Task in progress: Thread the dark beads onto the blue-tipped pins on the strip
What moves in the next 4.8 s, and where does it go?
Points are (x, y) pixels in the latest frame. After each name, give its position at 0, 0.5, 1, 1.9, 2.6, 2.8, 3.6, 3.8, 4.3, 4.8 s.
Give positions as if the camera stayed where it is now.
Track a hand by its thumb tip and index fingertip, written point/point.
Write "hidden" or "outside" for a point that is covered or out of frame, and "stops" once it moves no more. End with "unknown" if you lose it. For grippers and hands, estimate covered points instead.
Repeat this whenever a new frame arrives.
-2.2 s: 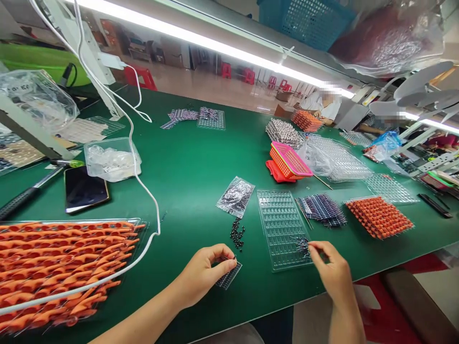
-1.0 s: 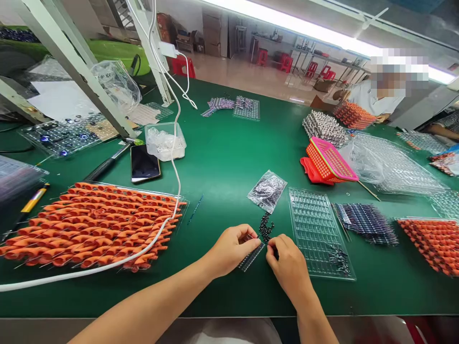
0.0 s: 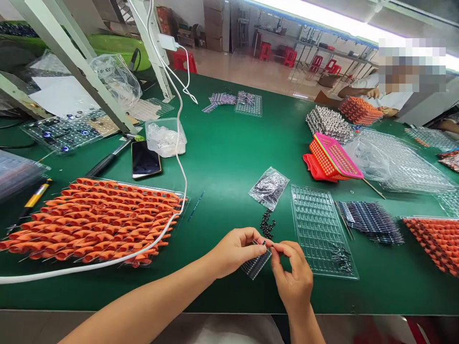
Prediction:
strip of blue-tipped pins: (255, 263) (260, 264) (255, 264) (261, 263) (256, 257) (257, 258) (263, 263) stops
left hand: (271, 248)/(261, 248) (272, 251)/(263, 252) (271, 250)/(261, 249) (269, 258)/(265, 258) (268, 262)/(268, 263) (268, 260)/(268, 263) (273, 255)/(265, 254) (273, 255)/(269, 256) stops
right hand: (277, 250)/(274, 247) (278, 254)/(276, 249) (275, 254)/(273, 250) (279, 257)/(279, 254) (278, 255)/(278, 250) (278, 256)/(278, 252) (278, 262)/(276, 258) (279, 261)/(277, 257) stops

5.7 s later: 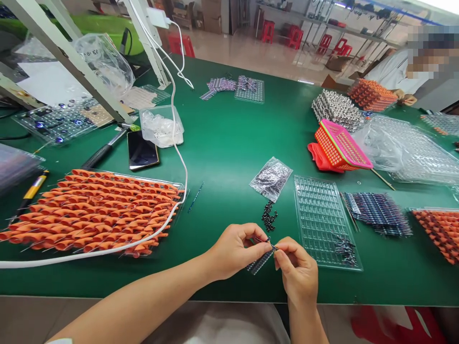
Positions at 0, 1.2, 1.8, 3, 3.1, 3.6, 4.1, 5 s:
strip of blue-tipped pins: (260, 261) (252, 273) (252, 271) (259, 251) (260, 251) (265, 264) (266, 265) (251, 243)
thin blue-tipped pin: hidden hidden hidden hidden hidden (272, 255) (300, 252) hidden
left hand: (273, 248)/(266, 248) (269, 256)/(262, 255) (268, 255)/(262, 254) (273, 248)/(268, 237) (272, 246)/(266, 243) (272, 257)/(268, 261) (276, 258)/(267, 261) (262, 228)/(255, 230)
right hand: (277, 252)/(276, 251) (272, 260)/(271, 260) (269, 258)/(269, 260) (274, 245)/(271, 245) (275, 244)/(272, 245) (280, 258)/(275, 258) (316, 261)/(307, 261) (289, 244)/(282, 240)

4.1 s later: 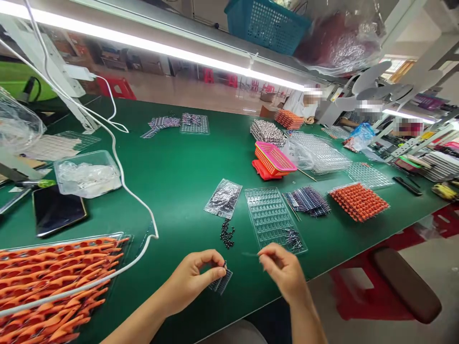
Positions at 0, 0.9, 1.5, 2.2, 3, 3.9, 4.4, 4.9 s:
strip of blue-tipped pins: (221, 279) (208, 265) (208, 264) (208, 264) (210, 263) (209, 262) (211, 263) (220, 271)
left hand: (228, 267)/(223, 275) (216, 245)/(211, 251) (216, 246)/(212, 251) (216, 247)/(213, 251) (217, 247)/(213, 252) (217, 248)/(213, 252) (218, 249)/(215, 252) (224, 264)/(221, 266)
right hand: (263, 256)/(259, 259) (244, 251)/(238, 250) (243, 253)/(237, 251) (239, 255)/(236, 256) (236, 253)/(234, 255) (238, 257)/(231, 255) (235, 250)/(234, 257) (235, 254)/(230, 254)

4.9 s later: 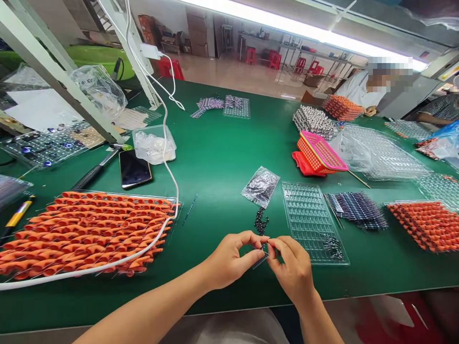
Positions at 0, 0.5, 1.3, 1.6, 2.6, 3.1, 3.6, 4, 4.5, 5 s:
strip of blue-tipped pins: (259, 259) (259, 257) (252, 255) (254, 257) (254, 257) (254, 255) (254, 252) (254, 250) (257, 255) (258, 253)
left hand: (264, 253)/(260, 254) (264, 250)/(258, 250) (262, 258)/(263, 260) (262, 262)/(265, 263) (262, 258)/(262, 261) unknown

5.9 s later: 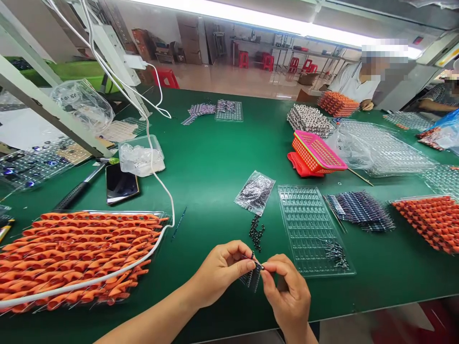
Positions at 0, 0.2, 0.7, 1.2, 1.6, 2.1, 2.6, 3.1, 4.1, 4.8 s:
strip of blue-tipped pins: (251, 277) (252, 276) (247, 270) (248, 269) (252, 278) (249, 283) (247, 283) (241, 296) (238, 299) (238, 301)
left hand: (258, 263)/(252, 262) (259, 265)/(253, 264) (256, 273)/(258, 275) (256, 271)/(258, 270) (256, 270)/(256, 274) (256, 271)/(253, 273) (255, 271)/(252, 273) (257, 277)/(250, 276) (253, 279)/(247, 276) (252, 281)/(248, 282)
right hand: (264, 271)/(263, 271) (264, 272)/(264, 272) (267, 274)/(265, 272) (266, 275)/(266, 273) (265, 274)/(264, 274) (264, 271)/(262, 271) (264, 272)/(262, 273) (261, 279)/(260, 276) (256, 278)/(257, 278) (256, 282)/(257, 283)

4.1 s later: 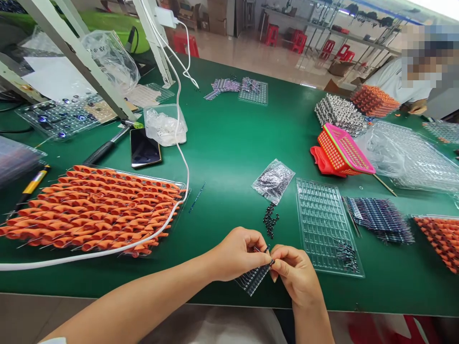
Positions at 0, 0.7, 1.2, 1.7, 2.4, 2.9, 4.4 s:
strip of blue-tipped pins: (254, 277) (253, 279) (253, 275) (259, 266) (265, 256) (263, 261) (253, 244)
left hand: (271, 262)/(264, 259) (268, 264)/(264, 264) (269, 260)/(264, 259) (274, 254)/(270, 249) (276, 247)/(269, 247) (276, 250)/(269, 250) (268, 231)/(259, 231)
right hand: (273, 262)/(272, 262) (272, 266)/(271, 266) (271, 261)/(270, 262) (277, 251)/(273, 249) (279, 249)/(276, 249) (279, 250)/(275, 250) (282, 246)/(277, 244)

